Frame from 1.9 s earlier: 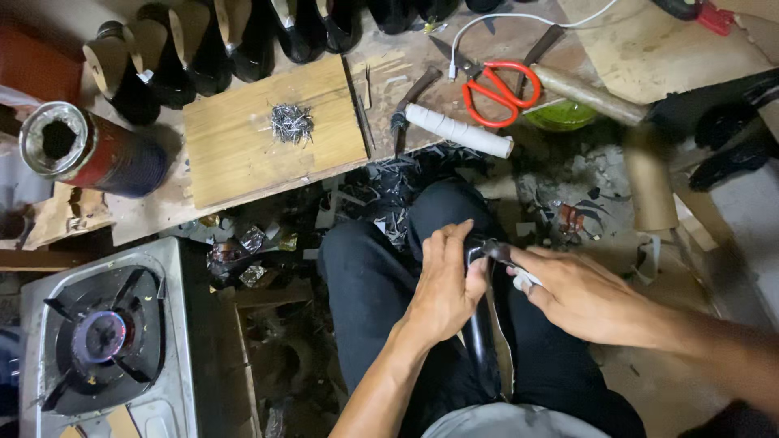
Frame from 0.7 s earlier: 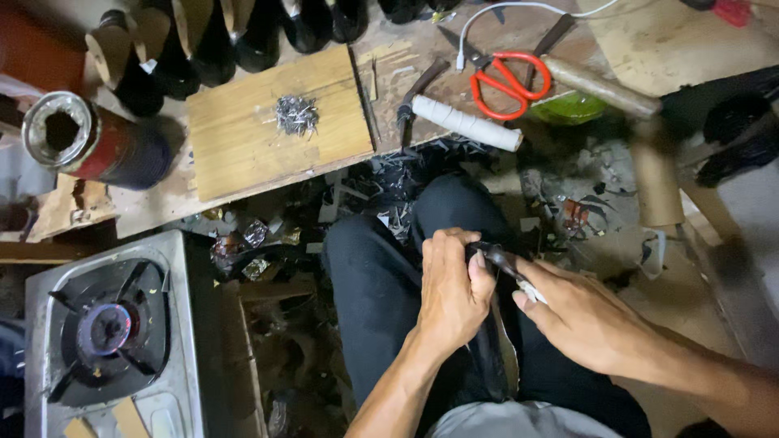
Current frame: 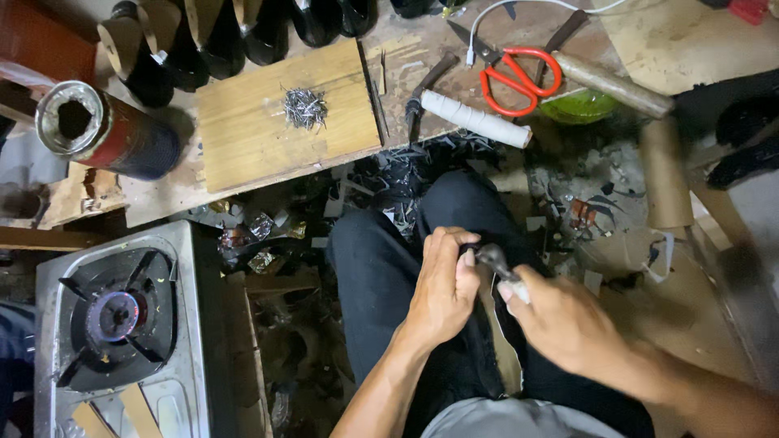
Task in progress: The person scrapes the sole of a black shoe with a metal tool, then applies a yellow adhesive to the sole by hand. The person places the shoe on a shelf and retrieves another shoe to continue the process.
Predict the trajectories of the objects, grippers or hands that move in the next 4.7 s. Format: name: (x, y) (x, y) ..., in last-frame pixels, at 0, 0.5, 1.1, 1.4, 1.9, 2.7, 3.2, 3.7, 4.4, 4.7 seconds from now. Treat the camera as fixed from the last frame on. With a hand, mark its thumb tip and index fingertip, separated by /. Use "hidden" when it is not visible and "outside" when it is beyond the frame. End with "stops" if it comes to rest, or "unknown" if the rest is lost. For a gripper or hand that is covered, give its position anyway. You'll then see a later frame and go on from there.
black shoe on wooden last: (493, 331) (484, 315) (481, 322) (426, 286) (392, 281) (407, 267) (410, 273) (410, 280) (433, 241) (435, 241)
metal lasting pincers: (508, 276) (605, 325) (484, 286) (452, 290) (393, 282) (390, 307) (401, 326) (406, 341) (502, 380) (516, 385)
left hand: (468, 261)/(473, 239) (438, 232)/(465, 236) (432, 237)/(455, 242) (376, 260)/(389, 240) (362, 276)/(357, 247) (373, 275)/(365, 251) (383, 284)/(373, 258) (390, 298)/(380, 270) (407, 292)/(369, 243) (405, 291)/(379, 246)
right hand: (510, 300)/(517, 296) (583, 333)/(546, 299) (493, 299)/(505, 296) (465, 302)/(467, 298) (431, 289)/(409, 250) (420, 306)/(406, 263) (427, 322)/(412, 279) (430, 335)/(420, 296) (524, 380)/(489, 343) (507, 358)/(477, 322)

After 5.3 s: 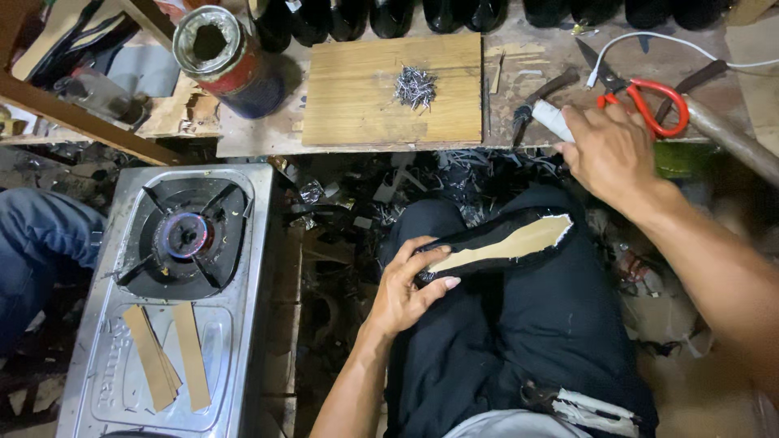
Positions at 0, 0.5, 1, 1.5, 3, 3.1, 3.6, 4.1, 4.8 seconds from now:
black shoe on wooden last: (497, 246) (503, 241) (503, 247) (498, 246) (491, 250) (495, 247) (480, 248) (500, 247) (497, 248)
white-handled hammer: (556, 122) (491, 278) (478, 282) (507, 319) (532, 289) (530, 297) (558, 261) (567, 269) outside
left hand: (453, 286)/(446, 253) (455, 290)/(427, 238) (452, 291)/(427, 242) (455, 289)/(430, 239) (451, 291)/(427, 243) (452, 291)/(426, 243) (436, 291)/(428, 232) (464, 257)/(471, 215) (459, 258)/(467, 216)
right hand: (559, 145)/(561, 105) (496, 296)/(500, 272) (482, 307)/(476, 271) (493, 324)/(485, 293) (505, 296)/(507, 265) (499, 307)/(498, 274) (549, 285)/(562, 257) (547, 282)/(556, 262) (715, 305)/(700, 277)

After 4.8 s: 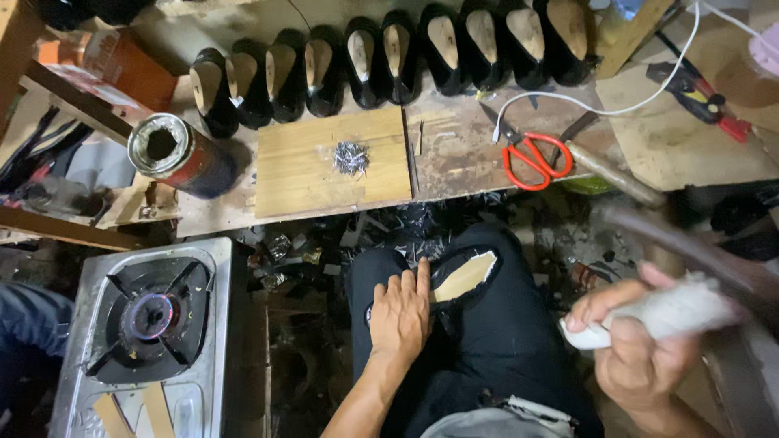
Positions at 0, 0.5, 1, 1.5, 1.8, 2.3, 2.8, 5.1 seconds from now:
black shoe on wooden last: (450, 283) (443, 270) (435, 259) (404, 239) (401, 250) (416, 270) (455, 245) hidden
white-handled hammer: (663, 311) (547, 287) (602, 378) (512, 339) (456, 194) (447, 164) stops
left hand: (418, 298)/(419, 258) (431, 319)/(416, 257) (404, 268)/(455, 262) (369, 229)/(419, 218) (367, 237)/(414, 222) (379, 294)/(449, 276) (425, 280)/(442, 250) (236, 79)/(237, 44)
right hand: (610, 319)/(600, 294) (531, 313)/(541, 299) (582, 380)/(599, 362) (517, 356)/(511, 314) (471, 227)/(462, 190) (459, 196)/(452, 174) (484, 179)/(471, 185) (504, 295)/(510, 291)

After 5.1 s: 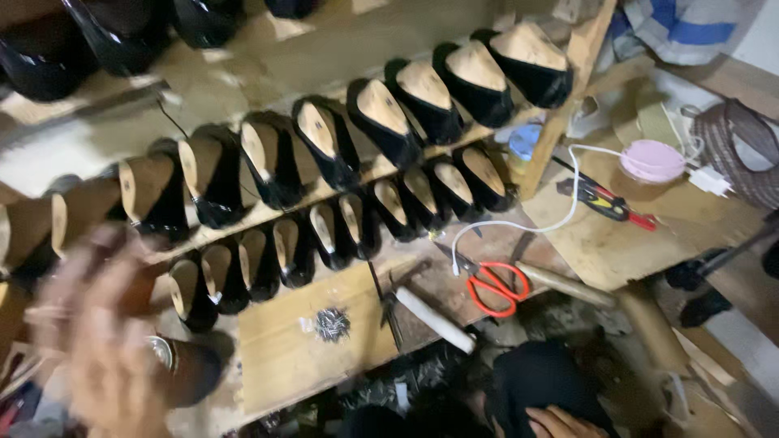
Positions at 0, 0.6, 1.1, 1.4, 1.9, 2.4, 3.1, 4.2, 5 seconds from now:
metal lasting pincers: hidden outside (351, 365) (282, 328) (286, 330) (288, 329) (296, 325) stops
white charging cable: (554, 227) (554, 227) (554, 227) (554, 227) (561, 225) (549, 260) (567, 255) (566, 257) (518, 247)
left hand: (222, 316)/(219, 283) outside (364, 365)/(340, 342) (290, 337)/(262, 319) (282, 338)/(270, 335) (283, 341)/(272, 338) (309, 346)/(290, 338) (300, 345)/(287, 339) (300, 343)/(289, 336)
right hand: (518, 410)/(523, 401) outside (509, 412)/(498, 372) (594, 318)/(595, 303) (543, 240)/(546, 212) (532, 294)/(521, 257) (543, 275)/(540, 249) (538, 278)/(533, 255) (493, 290)/(490, 251)

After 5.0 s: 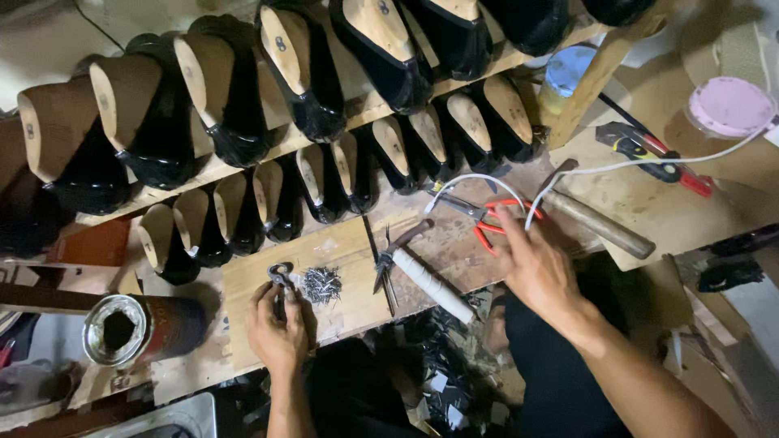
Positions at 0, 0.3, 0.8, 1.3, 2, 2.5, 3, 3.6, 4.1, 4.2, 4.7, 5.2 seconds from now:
white-handled hammer: (426, 281) (426, 281) (426, 281) (426, 281) (479, 210) (491, 217) (640, 191) (632, 190) (618, 185) (647, 201) stops
red-handled scissors: (489, 220) (489, 220) (489, 220) (489, 220) (489, 220) (507, 242) (646, 221) (639, 221) (633, 215) (641, 220) stops
wooden-handled hammer: (589, 218) (589, 218) (589, 218) (589, 218) (589, 218) (554, 193) (591, 216) (592, 219) (582, 216) (590, 220) stops
white charging cable: (536, 204) (575, 180) outside (689, 44) stops
clump of small nails: (320, 283) (320, 283) (320, 283) (320, 283) (320, 283) (320, 283) (322, 278) (247, 305) (217, 316) (211, 318) stops
tub of yellow adhesive: (718, 131) (718, 131) (718, 131) (718, 131) (718, 131) (718, 131) hidden hidden hidden hidden (698, 129) (711, 126)
pink round lid: (732, 105) (732, 105) (732, 105) (732, 105) (732, 105) (732, 105) (732, 105) (732, 105) (732, 105) (732, 105) (714, 103) (728, 97)
left hand: (290, 296)/(279, 287) (289, 296)/(277, 288) (283, 295)/(270, 288) (281, 296)/(270, 289) (287, 296)/(277, 288) (290, 294)/(280, 288) (343, 290)/(324, 264) (265, 301)/(257, 288) (255, 317)/(246, 298) (287, 327)/(276, 308) (348, 345)/(335, 326) (355, 342)/(344, 323)
right hand: (500, 251)/(502, 208) (556, 210)/(551, 181) (735, 85)/(745, 49) (504, 284)/(499, 259) (507, 234)/(495, 200) (525, 246)/(510, 205) (650, 226)/(641, 203) (633, 215)/(636, 193) (646, 192)/(662, 170) (668, 178)/(689, 156) (657, 126)/(717, 66) (671, 144)/(711, 85)

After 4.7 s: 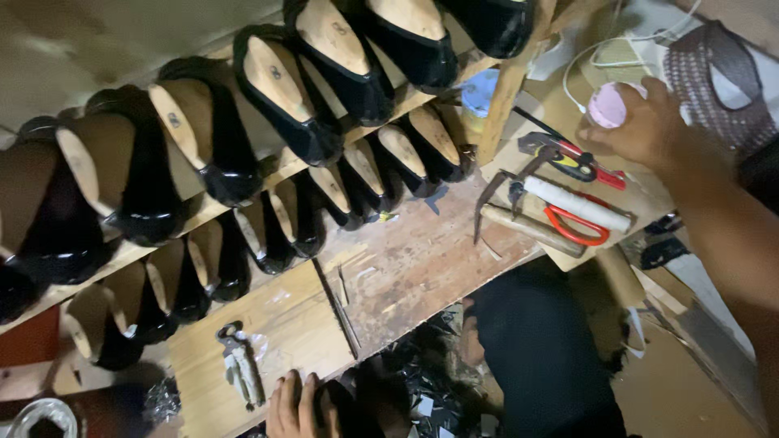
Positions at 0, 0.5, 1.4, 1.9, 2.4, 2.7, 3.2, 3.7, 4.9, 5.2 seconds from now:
tub of yellow adhesive: (605, 129) (610, 129) (389, 283) (396, 275) (396, 273) stops
pink round lid: (612, 105) (617, 103) (394, 251) (455, 214) (455, 238) stops
black shoe on wooden last: (437, 141) (437, 141) (437, 141) (437, 141) (437, 141) (437, 141) (439, 139) (460, 146) (389, 378) (386, 395)
left hand: (323, 394)/(305, 377) (328, 390)/(313, 373) (406, 320)/(345, 278) (410, 306)/(348, 262) (415, 314)/(344, 257) (416, 308)/(344, 256) (414, 310)/(347, 258) (414, 304)/(367, 263) (370, 393)/(381, 345) (345, 401)/(379, 368)
right hand: (571, 130)/(608, 72) (584, 147)/(603, 93) (391, 269)/(390, 229) (464, 196)/(446, 197) (457, 232)/(463, 210) (429, 238)/(428, 230) (434, 146)/(452, 116) (485, 146)/(482, 138) (462, 360)/(449, 347) (425, 301)/(423, 260)

